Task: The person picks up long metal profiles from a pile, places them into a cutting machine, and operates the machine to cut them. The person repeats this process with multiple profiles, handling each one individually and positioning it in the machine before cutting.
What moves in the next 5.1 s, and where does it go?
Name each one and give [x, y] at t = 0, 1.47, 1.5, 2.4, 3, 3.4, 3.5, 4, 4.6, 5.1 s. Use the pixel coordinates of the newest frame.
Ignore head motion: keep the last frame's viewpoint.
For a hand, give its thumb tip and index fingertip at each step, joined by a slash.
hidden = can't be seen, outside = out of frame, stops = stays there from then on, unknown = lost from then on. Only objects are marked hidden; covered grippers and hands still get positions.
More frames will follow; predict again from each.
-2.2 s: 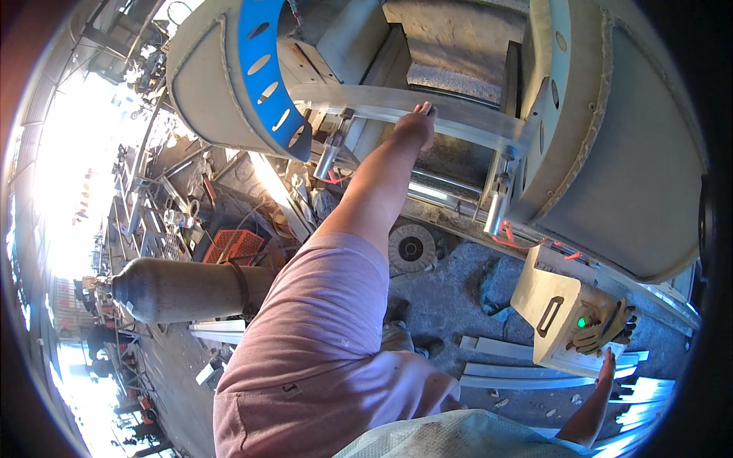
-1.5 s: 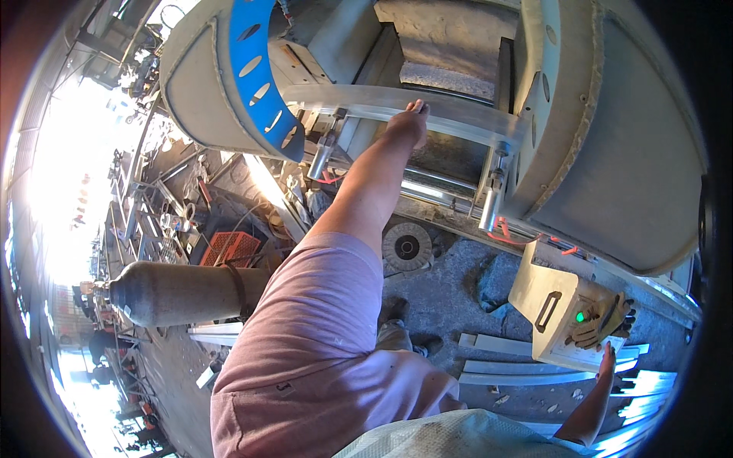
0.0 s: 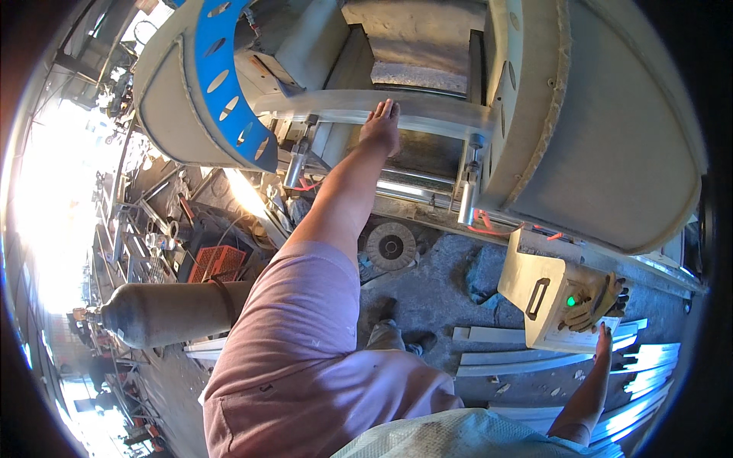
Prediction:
right hand: [603, 322]/[607, 326] [603, 321]/[607, 324] [603, 321]/[607, 324] [602, 322]/[607, 324] [602, 322]/[606, 324] [602, 322]/[607, 322] [602, 322]/[607, 322] [575, 356]/[583, 359] [492, 409]/[489, 411] [465, 421]/[462, 423]

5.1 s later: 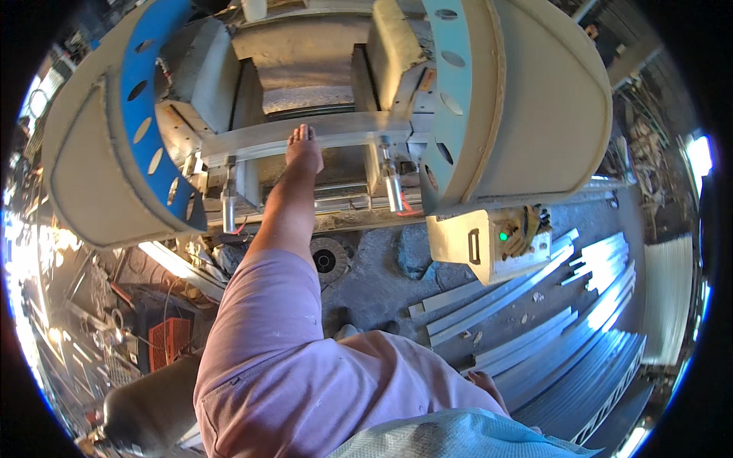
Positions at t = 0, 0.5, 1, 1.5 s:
long silver metal profile: [305, 133] [311, 133] [332, 140] [332, 140]
left hand: [312, 154]/[309, 126] [313, 153]/[310, 124] [323, 219]/[315, 196] [307, 358]/[299, 353]
right hand: [468, 370]/[467, 374] [466, 375]/[466, 378] [480, 324]/[484, 309] [495, 254]/[500, 251]

